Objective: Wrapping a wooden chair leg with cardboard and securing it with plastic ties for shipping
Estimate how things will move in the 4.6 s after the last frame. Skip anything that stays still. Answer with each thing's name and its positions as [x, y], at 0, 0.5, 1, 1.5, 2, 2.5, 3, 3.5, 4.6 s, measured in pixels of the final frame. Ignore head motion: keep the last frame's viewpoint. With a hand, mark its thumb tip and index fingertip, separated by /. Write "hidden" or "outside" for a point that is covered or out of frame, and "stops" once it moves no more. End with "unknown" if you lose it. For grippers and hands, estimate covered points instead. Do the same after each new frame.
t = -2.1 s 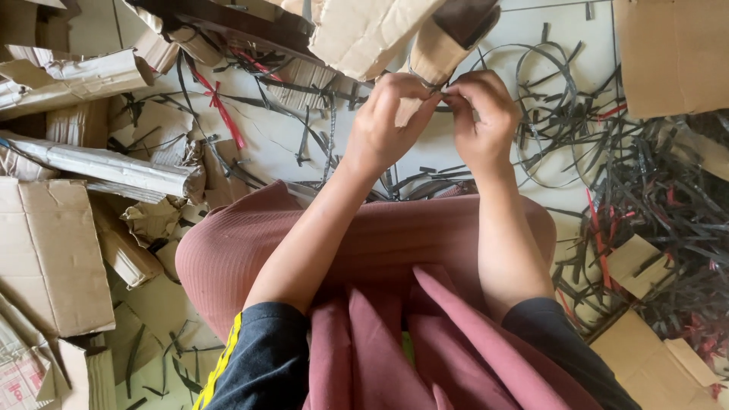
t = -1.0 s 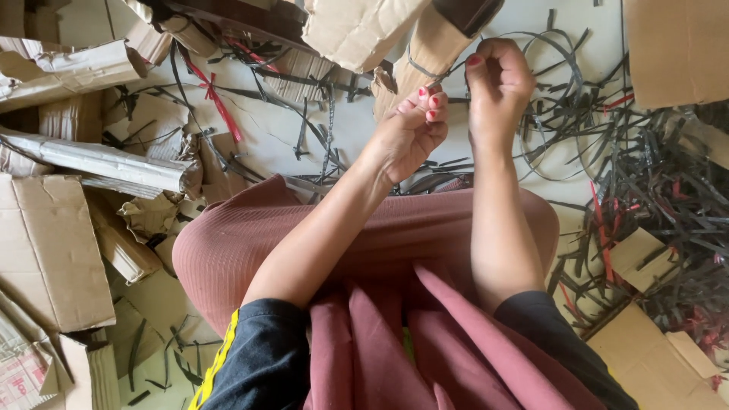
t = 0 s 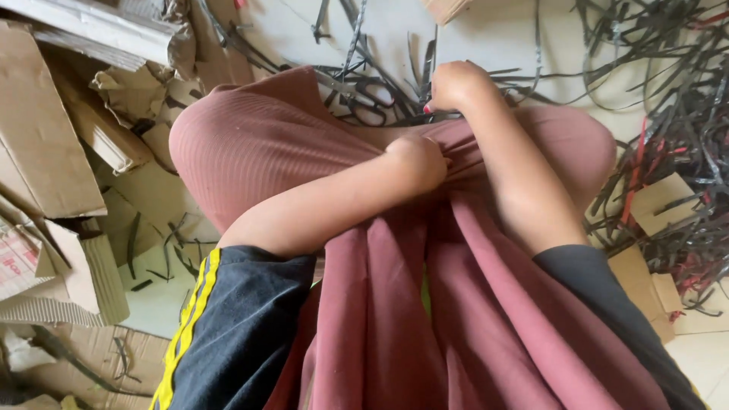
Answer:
black-handled scissors: [355, 93] [353, 86] [463, 78] [567, 60] [571, 28] [571, 5] [627, 51] [576, 58] [600, 25]
left hand: [442, 168]/[441, 156] [431, 170]/[421, 156] [466, 120]/[471, 109] outside outside outside outside outside outside
right hand: [425, 109]/[440, 103] [397, 96]/[387, 94] [478, 107]/[480, 90] [569, 107]/[546, 102] [569, 85]/[546, 81] [578, 67]/[565, 74] [613, 110]/[584, 109] [562, 87]/[555, 104] [604, 83]/[549, 83]

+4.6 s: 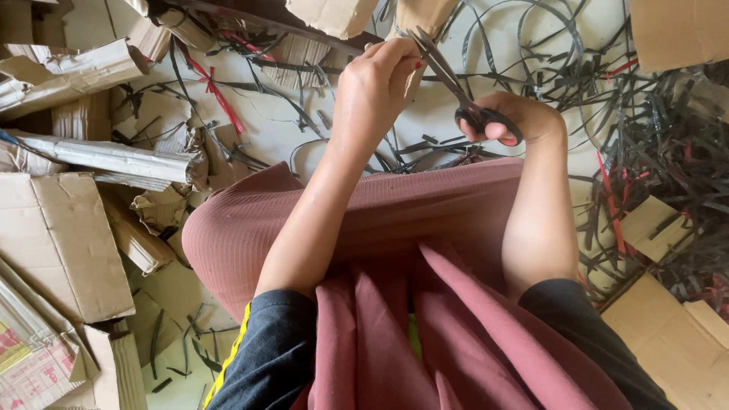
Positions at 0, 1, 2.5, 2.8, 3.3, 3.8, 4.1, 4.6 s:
black-handled scissors: [461, 96] [439, 173] [359, 179] stops
black plastic tie: hidden hidden [360, 122] [397, 120] [397, 86] [407, 96] [406, 109] [409, 103]
left hand: [409, 62]/[412, 63] [337, 135]/[341, 136] [352, 116]/[360, 110] [383, 145]/[393, 138] [397, 113]/[389, 110] [394, 110]/[398, 118] [399, 107]/[399, 110] [401, 110]/[406, 109]
right hand: [498, 130]/[472, 138] [447, 148]/[439, 154] [401, 154]/[397, 143] [402, 113]/[399, 116] [385, 144]/[385, 145] [411, 97]/[414, 98] [409, 109]/[413, 111] [412, 109]/[417, 108]

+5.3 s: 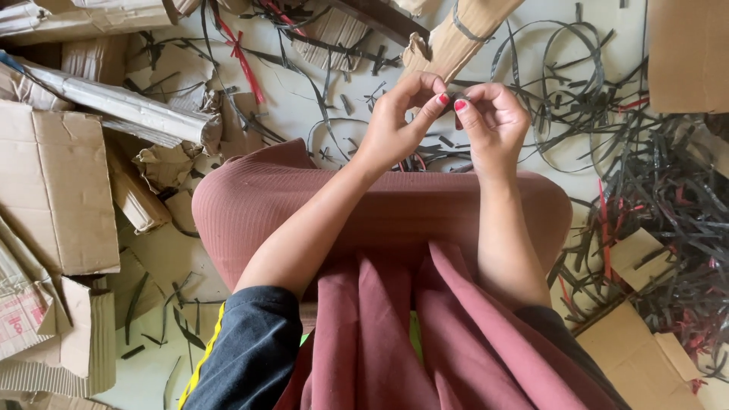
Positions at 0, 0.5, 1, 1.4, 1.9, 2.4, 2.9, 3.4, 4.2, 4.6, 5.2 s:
black plastic tie: [452, 93] [452, 103] [448, 113] [412, 96] [437, 96] [401, 90] [442, 104] [443, 122] [454, 107] [481, 85] [598, 93]
left hand: [444, 98]/[445, 98] [452, 109]/[453, 93] [448, 99]/[454, 97] [374, 46]/[386, 49] [417, 115]/[409, 101] [303, 109]/[303, 121] [376, 115]/[361, 74] [418, 113]/[420, 82] [438, 103]/[429, 125] [433, 99]/[428, 123] [416, 91]/[428, 87]
right hand: [461, 102]/[468, 103] [458, 102]/[462, 93] [461, 99]/[455, 101] [450, 106]/[445, 102] [441, 108]/[437, 126] [508, 101]/[512, 124] [513, 122]/[519, 139] [463, 128]/[469, 143] [463, 119]/[461, 115] [541, 73]/[531, 60] [594, 75]/[591, 69]

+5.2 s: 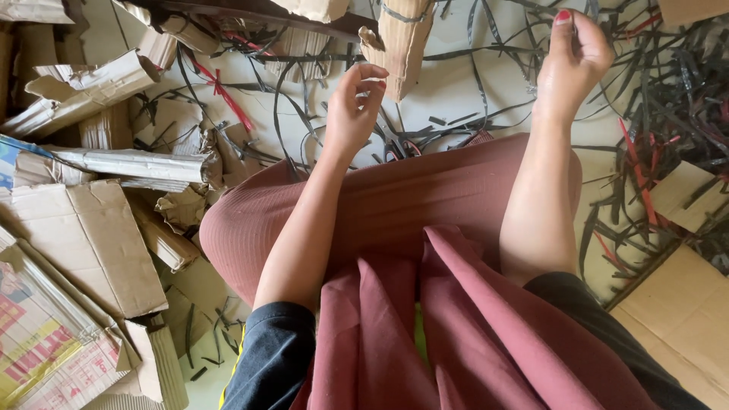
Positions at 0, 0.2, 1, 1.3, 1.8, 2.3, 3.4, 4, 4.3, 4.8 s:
black plastic tie: [573, 34] [576, 31] [451, 5] [441, 5] [372, 45] [397, 63] [415, 69] [409, 67] [407, 69] [400, 72]
left hand: [375, 87]/[386, 80] [372, 88]/[382, 76] [351, 47]/[342, 20] [357, 27]/[342, 8] [355, 34]/[350, 55] [356, 68]/[368, 93] [376, 82]/[413, 63] [398, 71]/[406, 74] [395, 76]/[393, 78] [394, 79]/[389, 69]
right hand: [563, 16]/[558, 10] [564, 17]/[561, 10] [471, 16]/[464, 4] [448, 13]/[442, 1] [434, 24]/[420, 8] [436, 45]/[429, 18] [406, 69]/[412, 75] [410, 66]/[417, 68] [412, 61]/[422, 60] [411, 73]/[406, 77]

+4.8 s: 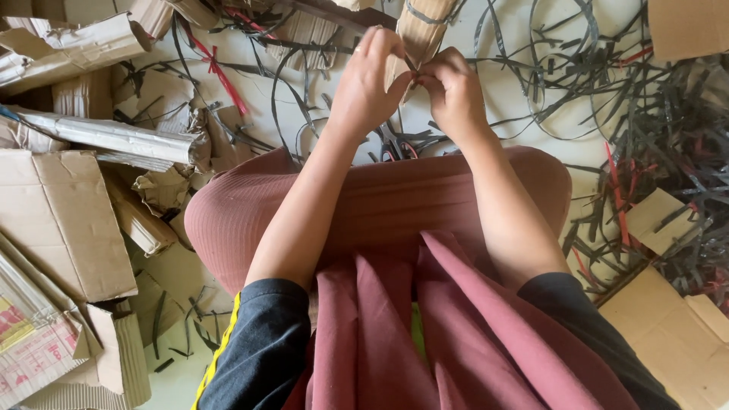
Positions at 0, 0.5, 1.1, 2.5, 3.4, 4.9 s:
black plastic tie: [412, 71] [408, 65] [416, 54] stops
left hand: [406, 76]/[403, 66] [398, 74]/[403, 92] [383, 66]/[383, 84] [391, 52]/[393, 55] [399, 51]/[409, 46] [401, 68]/[410, 84]
right hand: [423, 73]/[417, 76] [417, 70]/[417, 66] [451, 52]/[444, 52] [437, 57]/[437, 68] [420, 64]/[417, 67] [434, 61]/[442, 51]

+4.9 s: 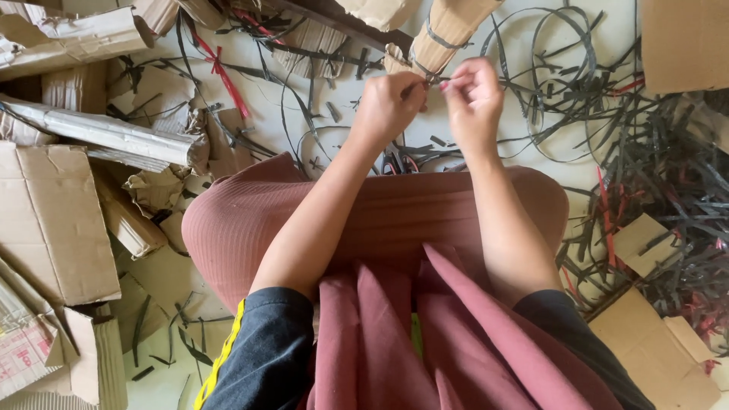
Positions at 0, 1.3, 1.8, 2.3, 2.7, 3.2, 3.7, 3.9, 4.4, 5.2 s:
black-handled scissors: [396, 157] [396, 157] [396, 157] [404, 143] [482, 131] [469, 122] [458, 119] [459, 118] [451, 124] [458, 130]
black plastic tie: [432, 77] [431, 80] [430, 80] [429, 79] [424, 78] [424, 78] [416, 76] stops
left hand: [415, 90]/[422, 106] [417, 82]/[412, 94] [431, 85]/[415, 93] [428, 85]/[426, 77] [419, 86]/[416, 88] [421, 90]/[418, 97] [422, 95]/[419, 99] [423, 94]/[421, 98] [420, 93]/[419, 100] [391, 103]/[397, 105]
right hand: [446, 85]/[456, 76] [445, 81]/[443, 91] [406, 134]/[414, 145] [409, 146]/[419, 130] [506, 160]/[494, 145] [477, 142]/[474, 138] [481, 141]/[479, 144] [480, 137]/[480, 144] [465, 154]/[468, 156] [473, 146]/[473, 157]

